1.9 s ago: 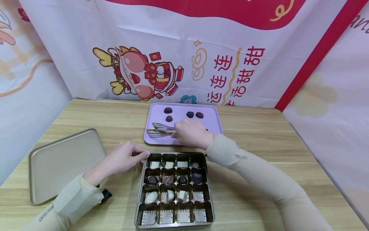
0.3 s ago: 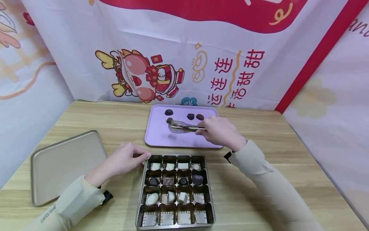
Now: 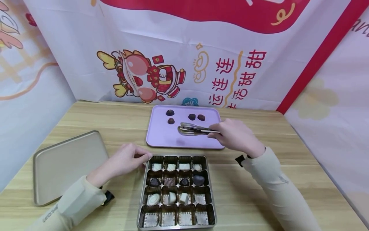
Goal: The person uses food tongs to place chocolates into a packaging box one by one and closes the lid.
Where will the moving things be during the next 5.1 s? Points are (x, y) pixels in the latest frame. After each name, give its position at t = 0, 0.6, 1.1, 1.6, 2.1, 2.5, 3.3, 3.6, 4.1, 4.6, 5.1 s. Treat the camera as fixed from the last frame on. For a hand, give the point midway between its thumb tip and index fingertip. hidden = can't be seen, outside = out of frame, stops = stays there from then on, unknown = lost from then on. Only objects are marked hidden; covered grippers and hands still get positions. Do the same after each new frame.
metal food tongs: (199, 130) (219, 140) (225, 162) (226, 176) (226, 180) (224, 182) (222, 124) (222, 113) (213, 118) (217, 116) (214, 115)
oval white chocolate: hidden hidden (196, 168) (200, 187) (201, 190) (200, 194) (200, 197) stops
right hand: (209, 137) (226, 144) (233, 164) (236, 175) (236, 181) (237, 182) (226, 129) (222, 118) (217, 125) (219, 122) (217, 119)

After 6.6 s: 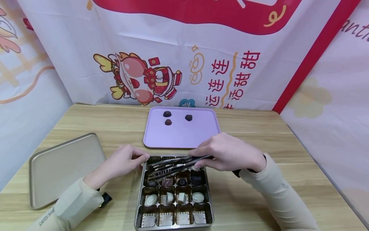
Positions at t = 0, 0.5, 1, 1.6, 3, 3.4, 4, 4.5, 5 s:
metal food tongs: (178, 166) (167, 191) (165, 199) (179, 159) (200, 118) (201, 119) (200, 118) (196, 124) (193, 133)
oval brown chocolate: (153, 172) (145, 203) (145, 215) (149, 217) stops
dark teardrop chocolate: (189, 117) (189, 117) (189, 117) (189, 117) (189, 117) (188, 118) (185, 116) (178, 123) (173, 133)
right hand: (189, 163) (180, 183) (178, 190) (188, 156) (205, 125) (206, 125) (209, 125) (208, 129) (207, 136)

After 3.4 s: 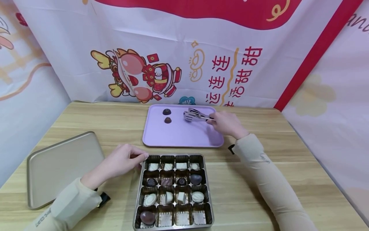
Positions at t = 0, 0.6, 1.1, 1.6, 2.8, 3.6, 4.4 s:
metal food tongs: (201, 117) (200, 117) (195, 122) (192, 132) (181, 168) (177, 195) (180, 199)
dark teardrop chocolate: (188, 116) (184, 115) (176, 122) (171, 133) (159, 173) (159, 207) (164, 212)
right hand: (206, 123) (209, 123) (208, 128) (207, 135) (200, 164) (195, 185) (193, 187)

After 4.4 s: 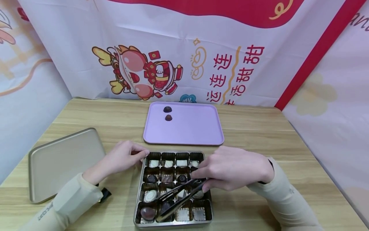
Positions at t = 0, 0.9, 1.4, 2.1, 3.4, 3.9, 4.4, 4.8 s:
metal food tongs: (181, 196) (193, 136) (187, 113) (180, 118) (198, 116) (202, 121) (205, 148) (206, 170)
round brown chocolate: (168, 117) (168, 117) (168, 117) (168, 117) (181, 112) (183, 118) (181, 151) (181, 178)
right hand: (194, 184) (199, 136) (193, 119) (187, 125) (207, 124) (212, 129) (214, 147) (216, 167)

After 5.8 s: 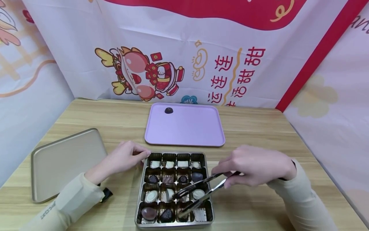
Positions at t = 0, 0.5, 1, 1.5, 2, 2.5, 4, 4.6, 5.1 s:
metal food tongs: (204, 191) (206, 135) (191, 110) (178, 109) (179, 108) (181, 111) (202, 124) (215, 145) (222, 172)
dark dome chocolate: (169, 110) (169, 110) (169, 110) (169, 110) (169, 108) (169, 110) (183, 121) (189, 149) (196, 182)
right hand: (215, 181) (212, 137) (197, 113) (183, 110) (183, 111) (186, 114) (211, 132) (229, 150) (239, 173)

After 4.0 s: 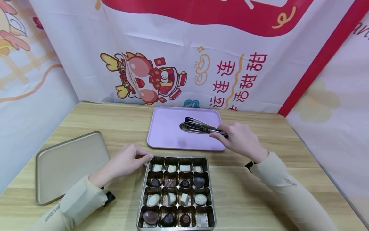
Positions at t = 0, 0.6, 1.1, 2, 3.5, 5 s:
metal food tongs: (204, 128) (216, 149) (224, 176) (228, 196) (221, 131) (220, 127)
dark dome chocolate: (185, 125) (191, 152) (198, 186) (202, 220) stops
right hand: (213, 136) (231, 155) (240, 177) (244, 195) (227, 134) (220, 129)

